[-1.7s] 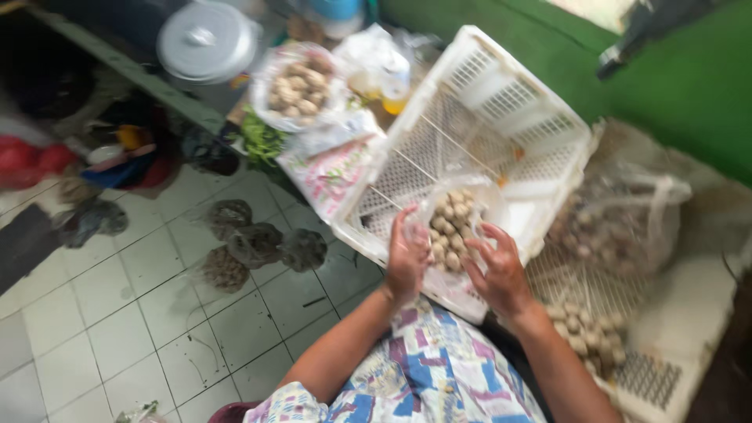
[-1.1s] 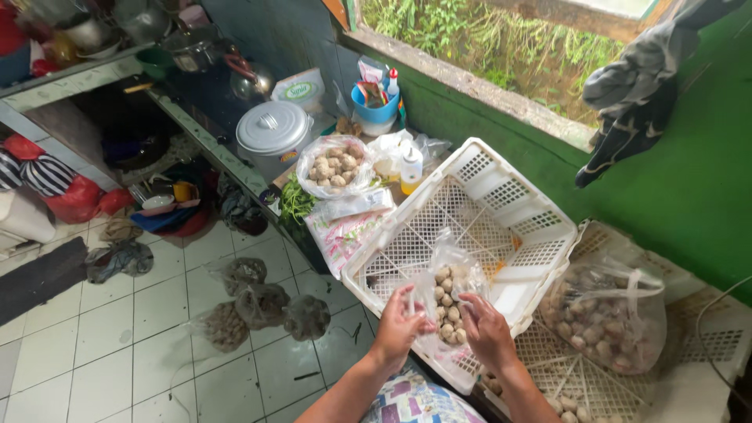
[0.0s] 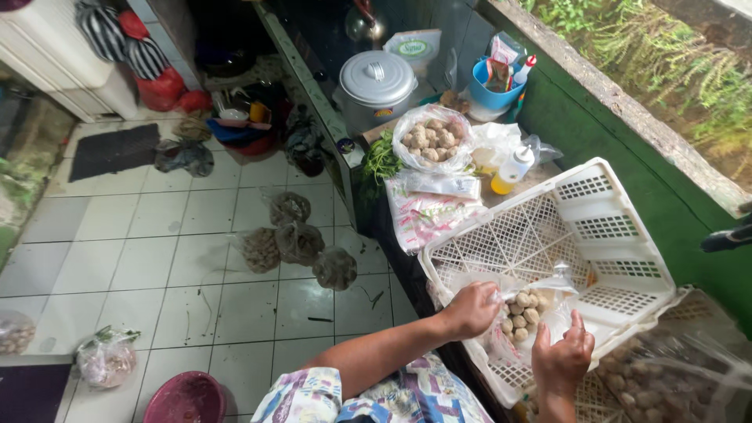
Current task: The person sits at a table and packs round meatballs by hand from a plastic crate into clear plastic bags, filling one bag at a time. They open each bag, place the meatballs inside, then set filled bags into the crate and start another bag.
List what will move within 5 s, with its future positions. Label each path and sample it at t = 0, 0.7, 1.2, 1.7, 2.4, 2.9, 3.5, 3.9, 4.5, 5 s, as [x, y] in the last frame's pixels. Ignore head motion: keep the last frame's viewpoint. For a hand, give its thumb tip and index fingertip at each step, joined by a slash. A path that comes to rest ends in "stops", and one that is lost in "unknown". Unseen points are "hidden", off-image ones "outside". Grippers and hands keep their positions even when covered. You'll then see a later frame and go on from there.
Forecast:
clear plastic bag of small meatballs: [524, 317] [502, 285] [507, 296] [511, 305] [500, 299] [500, 313] [492, 311] [507, 316] [505, 314] [493, 308]
left hand: [500, 298]/[499, 299] [496, 250]/[494, 252] [488, 263]/[488, 262] [490, 262]/[498, 275] [466, 242]/[463, 240] [462, 273]/[468, 262] [469, 239]/[467, 246] [493, 283]/[510, 260] [477, 313]/[469, 318] [462, 325]/[453, 316]
right hand: [541, 325]/[576, 309] [562, 301]/[563, 304] [609, 325]/[597, 324] [598, 343]/[605, 332] [565, 297]/[550, 288] [582, 311]/[559, 304] [569, 311]/[568, 306] [565, 310]/[562, 304] [570, 318]/[581, 308] [548, 346]/[562, 343]

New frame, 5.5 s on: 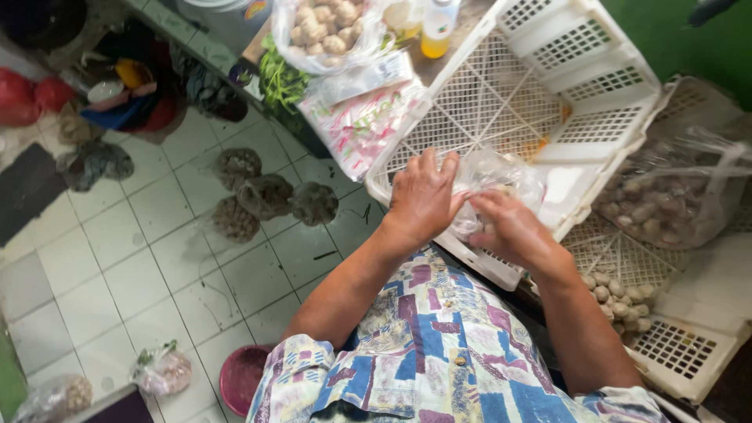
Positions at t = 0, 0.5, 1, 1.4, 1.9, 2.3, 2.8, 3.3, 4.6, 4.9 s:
clear plastic bag of small meatballs: [496, 194] [500, 196] [489, 204] [487, 212] [490, 210] [492, 210] [488, 212] stops
left hand: [467, 197]/[448, 169] [474, 175]/[480, 175] [474, 181]/[472, 170] [451, 188]/[457, 186] [451, 187]/[457, 187] [457, 186]/[465, 186] [457, 188]/[464, 190] [456, 186]/[464, 189] [455, 183]/[463, 185] [447, 186]/[457, 188]
right hand: [481, 231]/[474, 206] [489, 218]/[488, 196] [475, 241]/[470, 243] [623, 256]/[626, 246] [558, 283]/[547, 256] [555, 256]/[558, 234] [573, 268]/[570, 256] [558, 237]/[559, 216] [535, 225]/[541, 208] [623, 270]/[637, 259]

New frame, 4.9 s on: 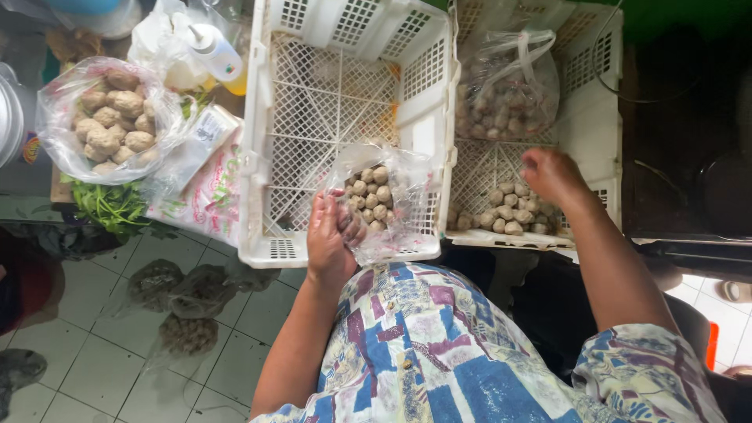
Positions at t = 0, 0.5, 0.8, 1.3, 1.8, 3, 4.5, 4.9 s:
right hand: [516, 169]/[520, 153] [495, 188]/[488, 179] [468, 186]/[455, 181] [479, 196]/[472, 184] [458, 166]/[448, 166] [436, 197]/[432, 162] [452, 147]/[449, 134] [447, 220]/[435, 202]

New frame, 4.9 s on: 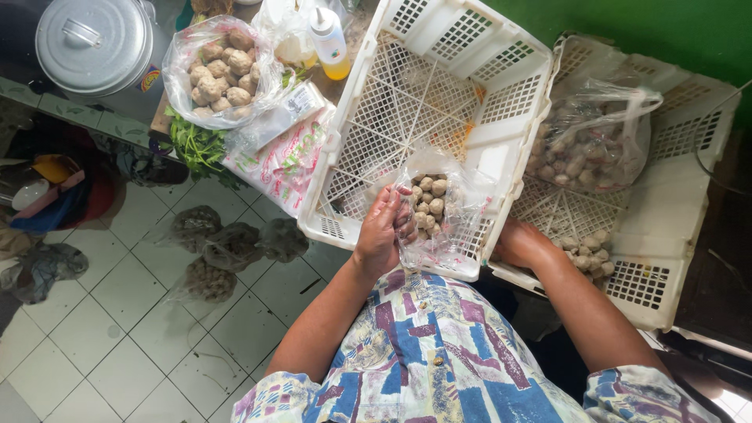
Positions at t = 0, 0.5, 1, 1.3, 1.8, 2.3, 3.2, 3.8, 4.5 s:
left hand: [395, 193]/[407, 193] [399, 193]/[410, 193] [403, 194]/[414, 195] [401, 196]/[412, 198] [397, 201]/[408, 202] [387, 200]/[400, 202] [397, 217]/[393, 201] [415, 204]/[414, 187] [408, 214]/[406, 198]
right hand: [489, 252]/[482, 231] [506, 244]/[504, 240] [574, 182]/[546, 182] [507, 187]/[501, 163] [580, 247]/[606, 225] [501, 252]/[510, 222] [589, 249]/[591, 237] [527, 199]/[527, 191] [538, 230]/[542, 215]

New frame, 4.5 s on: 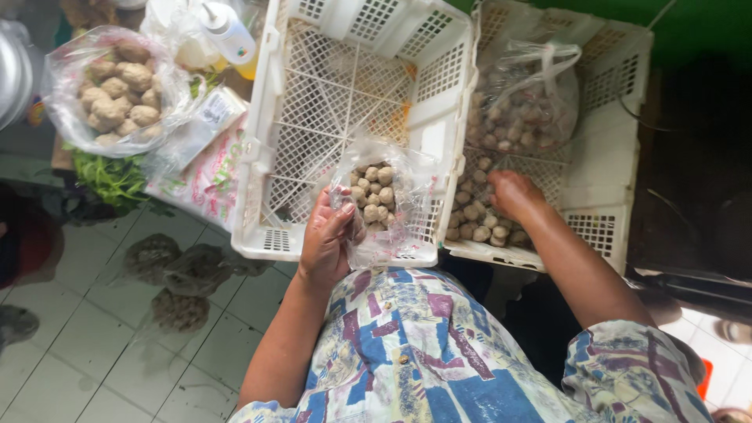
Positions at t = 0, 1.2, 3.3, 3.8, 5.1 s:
clear plastic bag of small meatballs: [377, 197] [376, 196] [359, 186] stops
left hand: [351, 206]/[346, 190] [352, 207]/[347, 192] [516, 321]/[517, 275] [365, 206]/[327, 168] [326, 205]/[289, 155]
right hand: [489, 197]/[491, 181] [497, 185]/[501, 174] [463, 164]/[455, 151] [478, 168]/[475, 155] [468, 152]/[470, 141]

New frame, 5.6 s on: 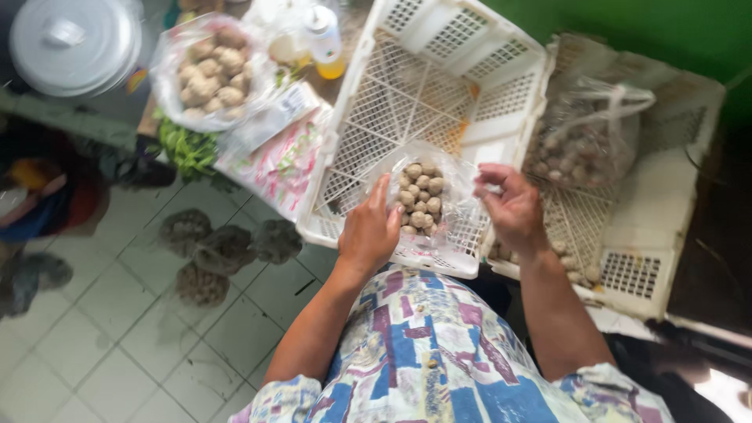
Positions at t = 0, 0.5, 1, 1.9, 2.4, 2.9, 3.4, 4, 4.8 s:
right hand: [485, 188]/[488, 171] [521, 205]/[520, 192] [483, 213]/[482, 190] [541, 169]/[540, 165] [528, 193]/[531, 180] [517, 209]/[519, 195] [524, 178]/[529, 166] [490, 224]/[497, 214] [509, 210]/[506, 201]

